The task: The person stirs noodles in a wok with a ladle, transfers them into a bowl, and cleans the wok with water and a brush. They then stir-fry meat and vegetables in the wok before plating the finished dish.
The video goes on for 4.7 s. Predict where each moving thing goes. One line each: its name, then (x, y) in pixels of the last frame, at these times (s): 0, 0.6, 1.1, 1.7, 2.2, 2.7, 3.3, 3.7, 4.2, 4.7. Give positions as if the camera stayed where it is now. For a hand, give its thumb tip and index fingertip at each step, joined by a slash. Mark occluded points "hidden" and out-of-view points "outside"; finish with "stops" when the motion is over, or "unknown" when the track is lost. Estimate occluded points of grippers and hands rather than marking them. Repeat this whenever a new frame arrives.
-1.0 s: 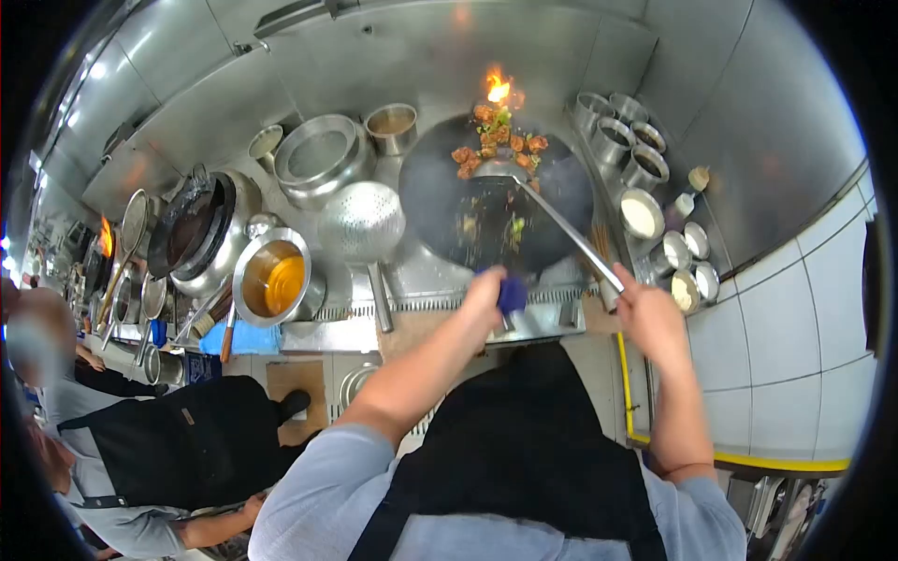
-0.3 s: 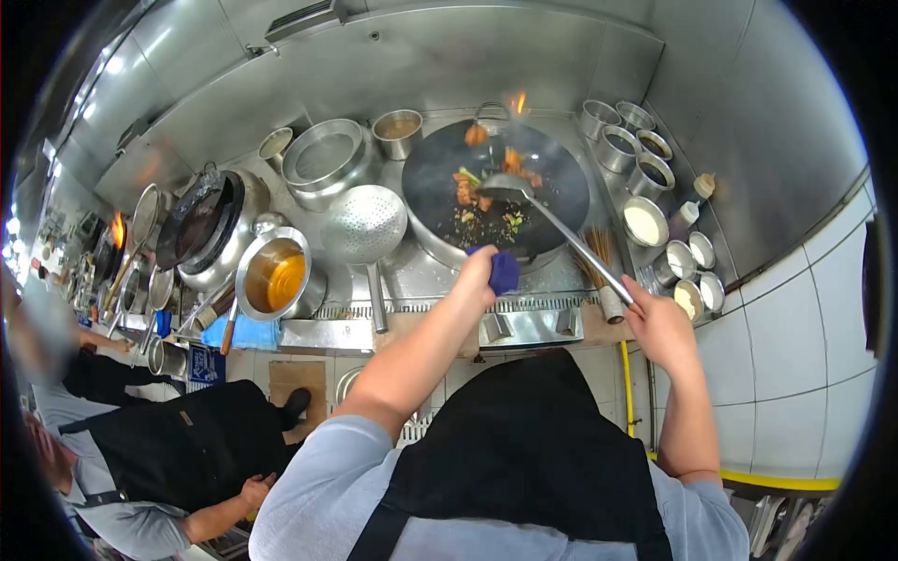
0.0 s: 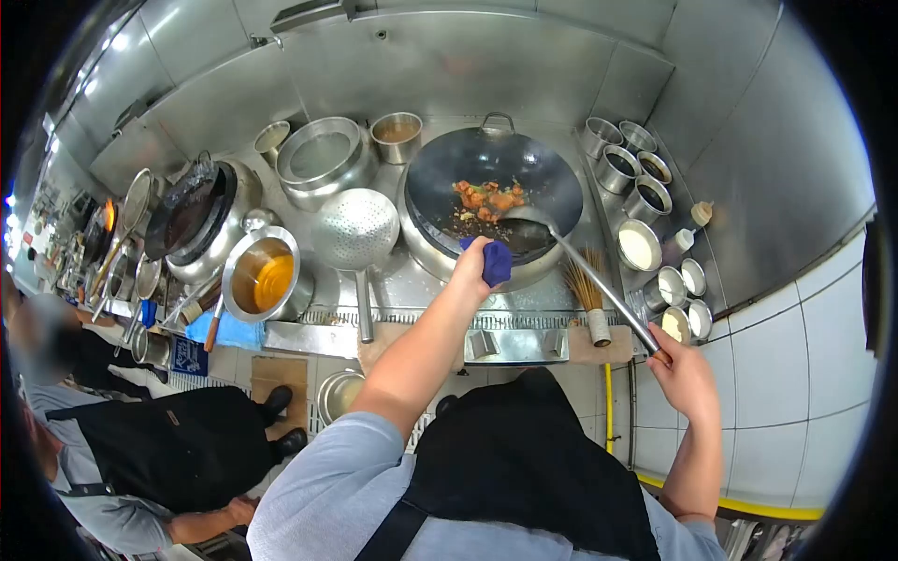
black wok: (494, 194) (493, 194) (493, 194) (493, 194) (493, 194) (493, 194) (496, 192) (493, 211) (496, 213) (523, 287)
steel ladle with wooden handle: (584, 266) (521, 226) (543, 227) (543, 227) (543, 227) (530, 215) (584, 251) (550, 225) (657, 259) (578, 349)
purple cloth: (494, 261) (465, 329) (435, 359) (433, 328) (404, 399) (473, 279) (505, 270) (493, 321) (484, 300) (534, 407)
stir-fried meat and vegetables: (488, 201) (488, 207) (491, 211) (491, 211) (491, 211) (491, 211) (492, 194) (496, 168) (491, 207) (512, 330)
left hand: (487, 235)/(495, 244) (448, 299)/(468, 309) (430, 330)/(437, 341) (419, 305)/(441, 313) (388, 376)/(410, 380) (446, 255)/(479, 263) (496, 250)/(499, 251) (492, 303)/(496, 300) (479, 274)/(481, 279) (527, 383)/(529, 392)
right hand: (652, 365)/(655, 328) (585, 279)/(575, 252) (535, 360)/(531, 356) (508, 333)/(501, 330) (429, 303)/(428, 292) (567, 240)/(566, 204) (650, 304)/(639, 270) (596, 272)/(588, 243) (684, 351)/(674, 317) (621, 381)/(614, 389)

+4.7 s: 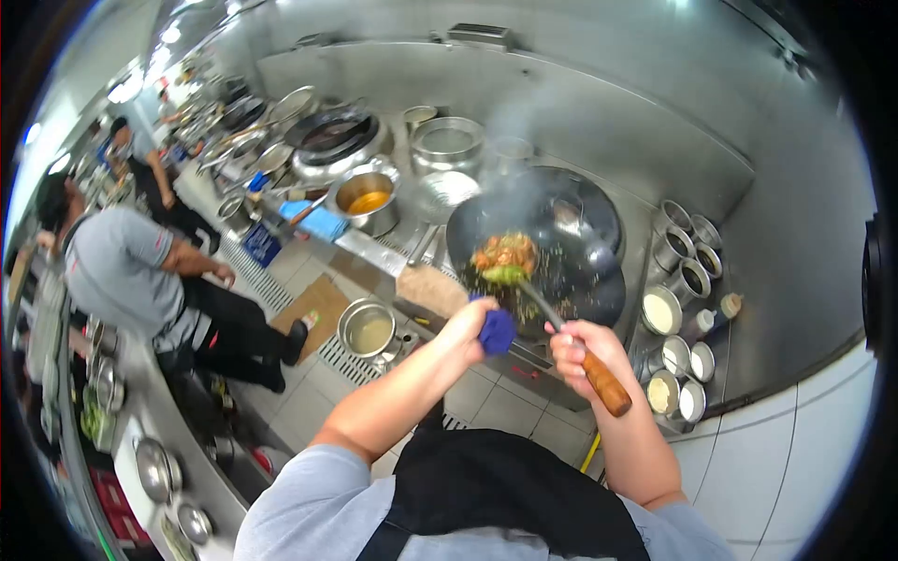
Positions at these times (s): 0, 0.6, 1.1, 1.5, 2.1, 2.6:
black wok: (533, 255) (356, 410) (299, 497) (284, 502) (297, 496) (299, 495)
steel ladle with wooden handle: (556, 323) (410, 398) (234, 546) outside outside outside
purple cloth: (495, 330) (384, 509) outside outside outside outside
stir-fried meat and vegetables: (505, 258) (292, 418) outside outside outside outside
left hand: (499, 307)/(497, 311) (373, 490)/(375, 495) outside outside (336, 560)/outside (337, 560)/(349, 558)
right hand: (567, 324)/(558, 328) (433, 437)/(408, 441) outside outside outside outside

